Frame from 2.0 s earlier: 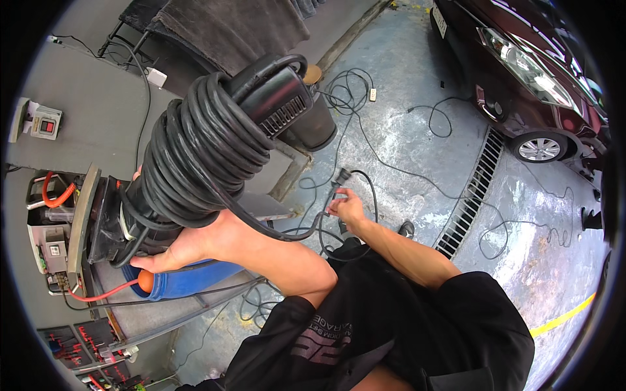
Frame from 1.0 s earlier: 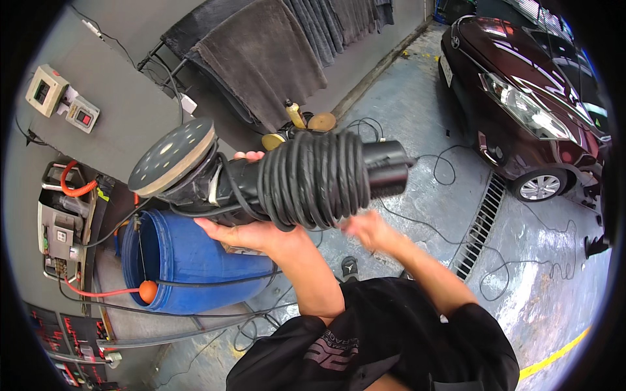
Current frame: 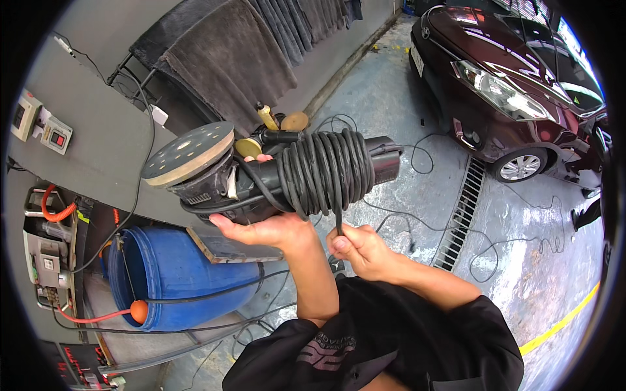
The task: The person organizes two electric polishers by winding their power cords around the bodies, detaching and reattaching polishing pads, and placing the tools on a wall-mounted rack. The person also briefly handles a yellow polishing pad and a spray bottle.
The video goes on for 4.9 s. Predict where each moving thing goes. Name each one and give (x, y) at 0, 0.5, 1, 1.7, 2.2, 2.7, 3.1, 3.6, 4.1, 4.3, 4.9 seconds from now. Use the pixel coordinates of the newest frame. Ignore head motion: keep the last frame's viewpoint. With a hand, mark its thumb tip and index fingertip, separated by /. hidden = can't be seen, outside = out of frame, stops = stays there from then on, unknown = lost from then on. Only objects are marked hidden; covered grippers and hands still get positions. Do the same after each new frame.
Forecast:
black polisher with fully coiled cord: (279, 181) (300, 200) (265, 187) (325, 180) (337, 178) (315, 180) (331, 200) (321, 231) (322, 245) (322, 251) (324, 240)
left hand: (212, 218)/(227, 161) (221, 196)/(276, 156) (224, 217)/(222, 176) (245, 178)/(304, 140) (305, 177)/(300, 144) (267, 186)/(272, 161) (264, 193)/(301, 154) (288, 198)/(312, 187) (316, 217)/(337, 208) (310, 221)/(328, 221) (298, 212)/(329, 197)
right hand: (332, 239)/(333, 248) (349, 150)/(352, 144) (334, 203)/(351, 203) (392, 216)/(392, 198) (395, 170)/(409, 160) (351, 243)/(357, 242) (357, 200)/(350, 191) (373, 234)/(351, 235) (363, 281)/(361, 264) (364, 284)/(363, 264) (389, 215)/(371, 226)

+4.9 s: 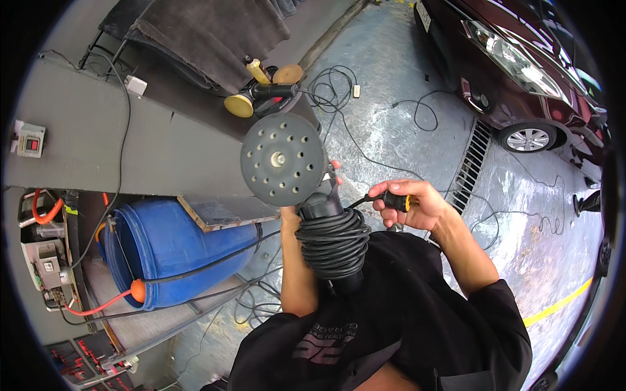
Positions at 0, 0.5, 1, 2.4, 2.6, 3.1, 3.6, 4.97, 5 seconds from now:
black polisher with fully coiled cord: (318, 210) (325, 216) (342, 209) (330, 214) (327, 214) (325, 212) (317, 197) (321, 205) (320, 207)
left hand: (288, 180)/(323, 160) (319, 177)/(344, 166) (337, 175)/(362, 175) (291, 187)/(331, 169) (289, 188)/(330, 171) (272, 181)/(330, 166) (262, 178)/(315, 146) (272, 181)/(320, 156) (271, 182)/(319, 156)
right hand: (393, 185)/(372, 196) (340, 185)/(349, 167) (348, 150)/(351, 136) (387, 197)/(379, 198) (386, 189)/(379, 188) (353, 242)/(357, 194) (347, 170)/(365, 119) (343, 172)/(339, 171) (343, 173)/(338, 173)

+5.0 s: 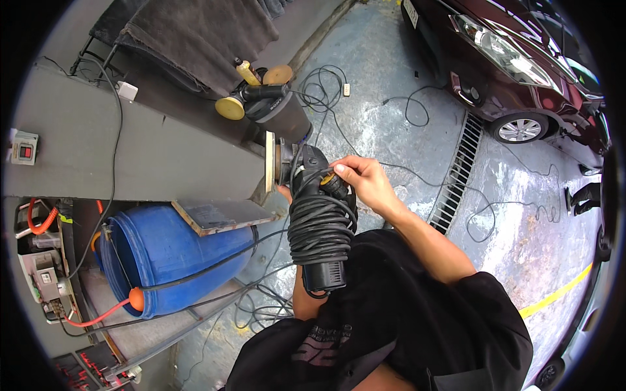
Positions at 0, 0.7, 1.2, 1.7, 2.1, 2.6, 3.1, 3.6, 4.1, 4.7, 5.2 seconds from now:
black polisher with fully coiled cord: (315, 205) (319, 213) (319, 211) (302, 211) (328, 236) (302, 182) (310, 192) (341, 208) (346, 203) (297, 182) (293, 179)
yellow polishing pad: (229, 108) (229, 108) (229, 108) (229, 108) (229, 108) (229, 108) (229, 108) (229, 108) (229, 108) (229, 108) (236, 124)
left hand: (264, 183)/(311, 155) (266, 191)/(312, 165) (271, 197)/(316, 172) (264, 193)/(298, 173) (288, 194)/(299, 182) (284, 186)/(299, 178) (279, 196)/(298, 173) (309, 209)/(333, 163) (317, 206)/(335, 196) (280, 177)/(294, 179) (281, 174)/(288, 176)
right hand: (336, 169)/(332, 170) (340, 187)/(337, 169) (351, 175)/(351, 159) (425, 174)/(409, 143) (301, 235)/(286, 212) (314, 245)/(316, 226) (314, 274)/(298, 254) (406, 241)/(379, 217) (386, 233)/(380, 191) (265, 108)/(264, 87) (270, 112)/(268, 96)

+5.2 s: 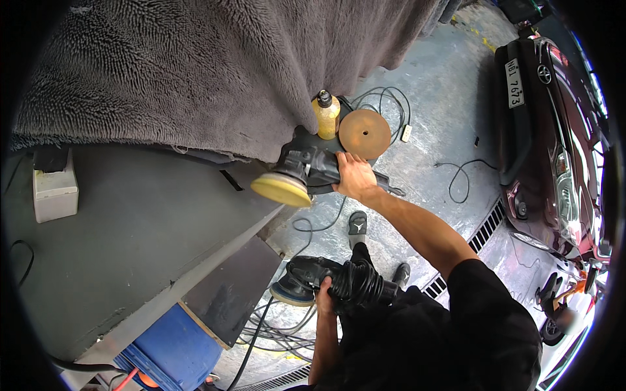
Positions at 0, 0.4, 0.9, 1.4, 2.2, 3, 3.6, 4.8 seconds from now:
black polisher with fully coiled cord: (337, 281) (319, 248) (316, 165) (314, 161) (326, 179) stops
black polisher with long smooth body: (323, 167) (427, 207) (495, 293) (482, 310) (459, 295) (451, 337) (451, 343) (542, 376)
yellow polishing pad: (281, 192) (398, 226) (486, 281) (486, 289) (492, 288) (406, 144) (382, 131) hidden
left hand: (327, 278)/(331, 272) (313, 236)/(317, 234) (312, 145)/(319, 152) (300, 145)/(303, 156) (463, 288)/(478, 273) (395, 134)/(389, 116) (374, 150)/(360, 125) unknown
right hand: (337, 184)/(341, 156) (422, 237)/(442, 210) (477, 306)/(499, 297) (468, 313)/(486, 311) (445, 302)/(458, 290) (438, 347)/(440, 346) (439, 353)/(440, 353) (475, 370)/(474, 367)

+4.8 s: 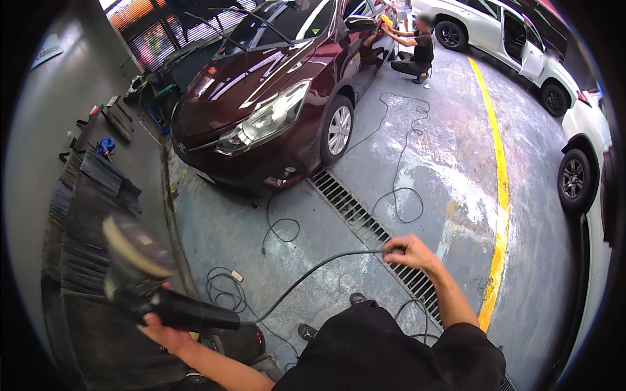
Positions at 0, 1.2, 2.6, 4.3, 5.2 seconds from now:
black polisher with long smooth body: (171, 305) (235, 318) (202, 322) (216, 322) (239, 321)
left hand: (148, 317)/(143, 284) (217, 336)/(209, 301) (166, 347)/(167, 322) (175, 335)/(175, 311) (172, 332)/(186, 303)
right hand: (385, 259)/(387, 256) (254, 329)/(245, 297) (248, 384)/(264, 384) (234, 275)/(244, 253) (260, 287)/(266, 287)

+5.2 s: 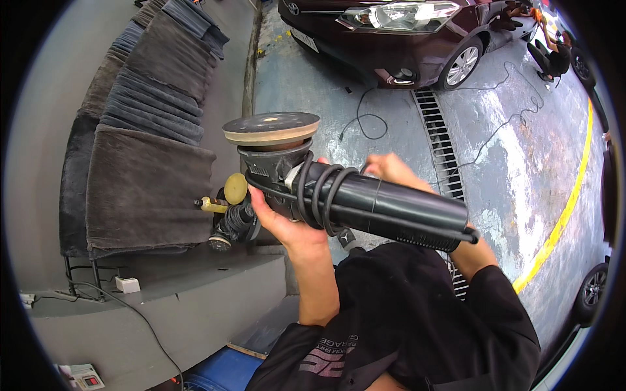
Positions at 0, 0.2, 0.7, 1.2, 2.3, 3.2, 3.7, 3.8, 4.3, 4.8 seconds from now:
black polisher with long smooth body: (347, 197) (333, 199) (329, 193) (333, 187) (335, 199) (329, 213) (329, 210) (330, 212) (327, 206) (326, 218)
left hand: (245, 187)/(279, 152) (253, 192)/(272, 158) (264, 193)/(271, 163) (254, 198)/(269, 167) (231, 204)/(253, 159) (233, 215)/(256, 172) (262, 218)/(269, 187) (267, 219)/(272, 190) (257, 223)/(264, 192) (242, 218)/(262, 185)
right hand: (368, 166)/(373, 170) (371, 138)/(396, 128) (372, 153)/(397, 162) (344, 243)/(345, 246) (359, 167)/(364, 164) (363, 176)/(369, 173) (369, 204)/(387, 214) (382, 182)/(393, 204) (350, 237)/(355, 251) (363, 188)/(369, 185)

